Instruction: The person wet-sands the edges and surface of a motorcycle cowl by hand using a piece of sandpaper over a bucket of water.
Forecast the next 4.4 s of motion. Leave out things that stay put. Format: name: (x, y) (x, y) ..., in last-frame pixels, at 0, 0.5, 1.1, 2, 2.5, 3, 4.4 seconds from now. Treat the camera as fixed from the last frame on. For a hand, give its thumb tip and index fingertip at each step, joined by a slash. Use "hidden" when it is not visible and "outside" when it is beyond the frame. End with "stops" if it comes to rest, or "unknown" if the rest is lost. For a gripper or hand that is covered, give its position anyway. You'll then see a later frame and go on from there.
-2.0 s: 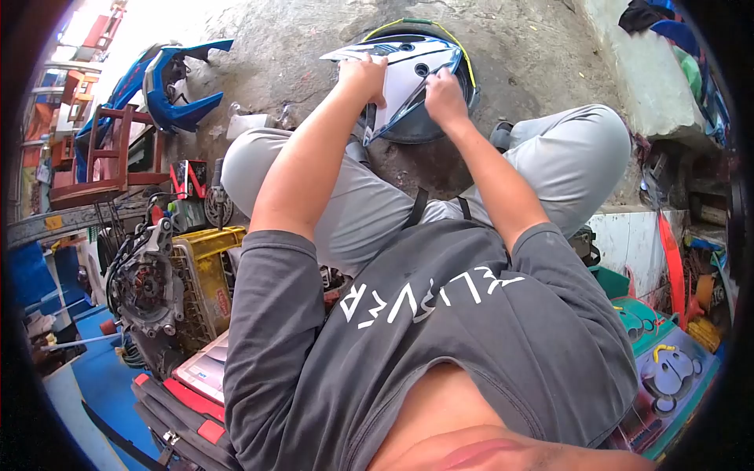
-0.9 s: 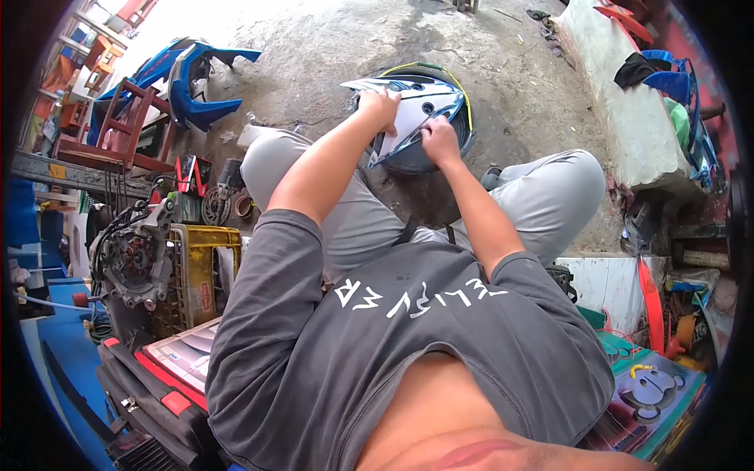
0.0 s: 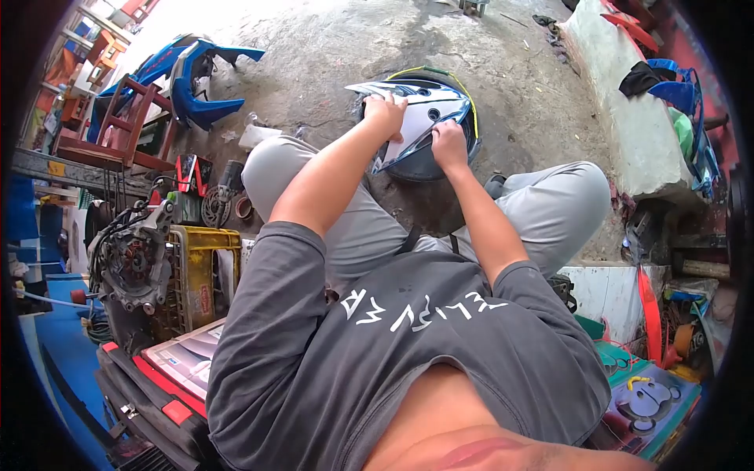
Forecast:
left hand: (398, 145)/(405, 99) (397, 143)/(405, 98) (412, 135)/(402, 102) (415, 125)/(402, 103) stops
right hand: (433, 129)/(433, 129) (422, 140)/(423, 138) (425, 140)/(426, 135) (436, 132)/(438, 128) (432, 138)/(432, 134) (436, 134)/(437, 130) (432, 144)/(433, 132)

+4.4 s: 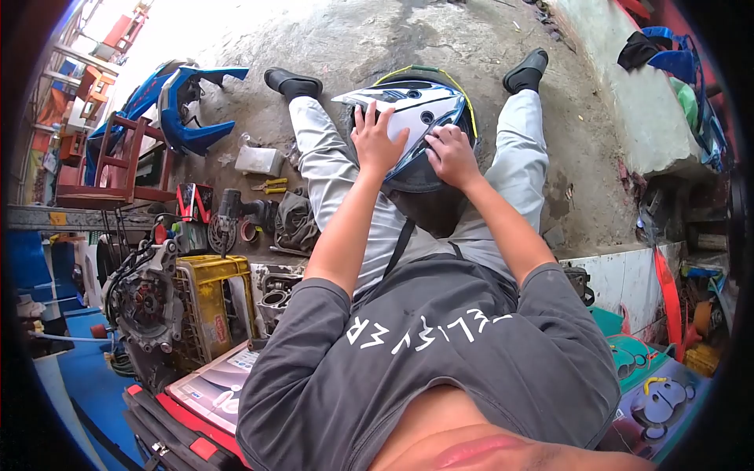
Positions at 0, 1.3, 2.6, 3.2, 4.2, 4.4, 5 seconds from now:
small piece of sandpaper: (430, 137) (435, 127) (432, 133) (444, 120) (427, 138) (435, 130) (431, 138)
right hand: (429, 151)/(428, 138) (436, 133)/(434, 132) (433, 141)/(431, 138) (442, 124)/(441, 123) (426, 143)/(428, 142) (433, 134)/(434, 130) (429, 140)/(430, 139)

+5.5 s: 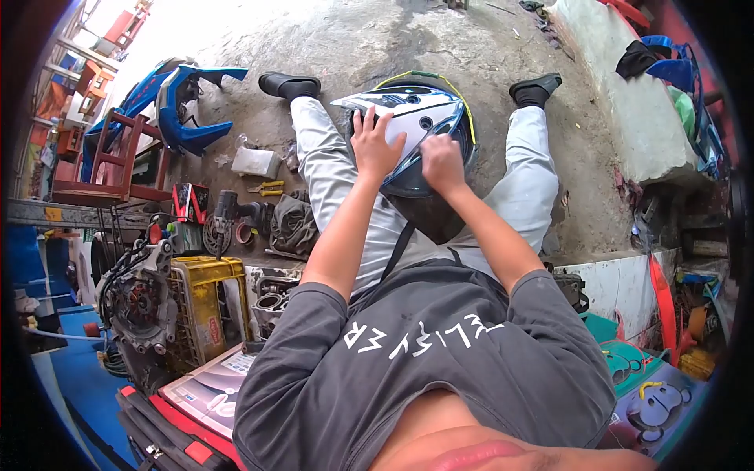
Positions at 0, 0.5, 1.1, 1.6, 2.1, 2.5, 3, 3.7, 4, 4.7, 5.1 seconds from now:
small piece of sandpaper: (425, 144) (425, 143) (438, 130) (446, 124) (429, 136) (429, 125) (424, 126) (443, 121) (441, 127) (438, 125) (444, 120)
right hand: (426, 151)/(424, 151) (424, 149)/(425, 150) (440, 132)/(438, 132) (443, 125)/(444, 124) (427, 142)/(428, 138) (429, 137)/(429, 122) (427, 138)/(425, 128) (442, 126)/(441, 112) (440, 129)/(440, 123) (437, 130)/(439, 132) (440, 124)/(442, 125)

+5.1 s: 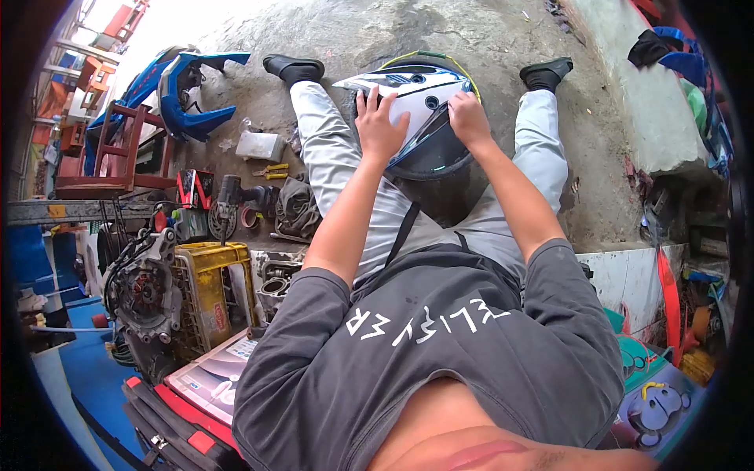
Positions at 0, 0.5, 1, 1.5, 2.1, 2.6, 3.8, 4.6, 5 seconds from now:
small piece of sandpaper: (451, 101) (439, 113) (441, 111) (449, 107) (441, 112) (433, 119) (444, 109) (444, 108) (451, 107)
right hand: (448, 105)/(450, 106) (441, 121)/(440, 122) (443, 115)/(443, 116) (446, 111)/(447, 112) (440, 116)/(441, 117) (435, 123)/(436, 124) (443, 113)/(443, 113) (446, 113)/(444, 114) (452, 109)/(451, 109)

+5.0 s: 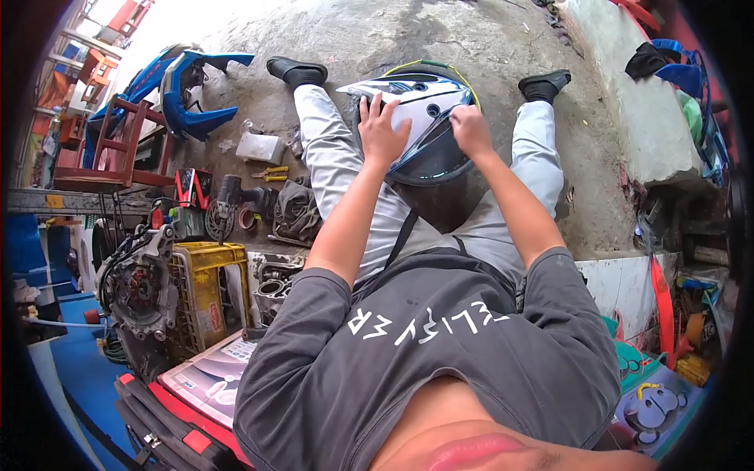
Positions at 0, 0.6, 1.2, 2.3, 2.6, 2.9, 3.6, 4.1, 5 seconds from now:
small piece of sandpaper: (452, 115) (439, 126) (439, 127) (447, 115) (428, 134) (445, 116) (439, 123) (444, 113) (448, 112)
right hand: (453, 117)/(452, 117) (441, 129)/(440, 129) (439, 128)/(440, 128) (446, 118)/(448, 118) (427, 138)/(430, 139) (443, 116)/(445, 118) (438, 125)/(440, 124) (443, 117)/(444, 116) (445, 115)/(445, 114)

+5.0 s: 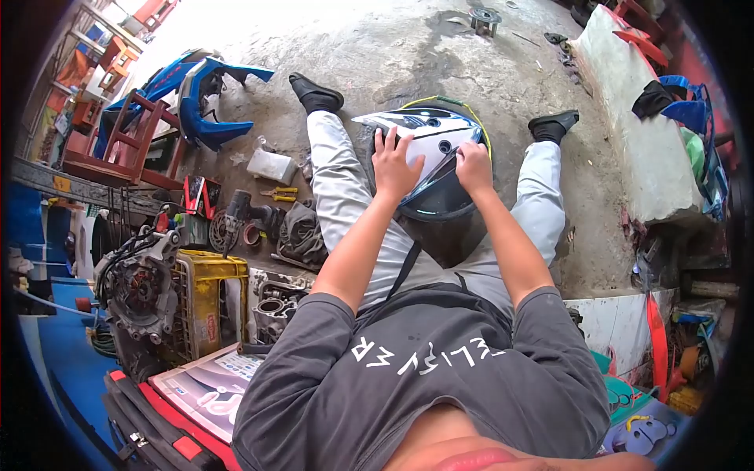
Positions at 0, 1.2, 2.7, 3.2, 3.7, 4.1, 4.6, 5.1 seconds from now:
small piece of sandpaper: (459, 151) (435, 172) (459, 148) (455, 146) (455, 151) (449, 157) (462, 146) (456, 147)
left hand: (421, 158)/(410, 135) (421, 157)/(409, 134) (420, 156)/(409, 133) (421, 153)/(408, 132) (422, 157)/(409, 135) (421, 170)/(411, 138) (414, 178)/(409, 141) (415, 174)/(409, 140)
right hand: (456, 154)/(456, 153) (438, 176)/(437, 177) (456, 151)/(458, 150) (455, 148)/(454, 147) (453, 155)/(455, 153) (446, 159)/(451, 162) (459, 151)/(460, 152) (453, 152)/(456, 152)

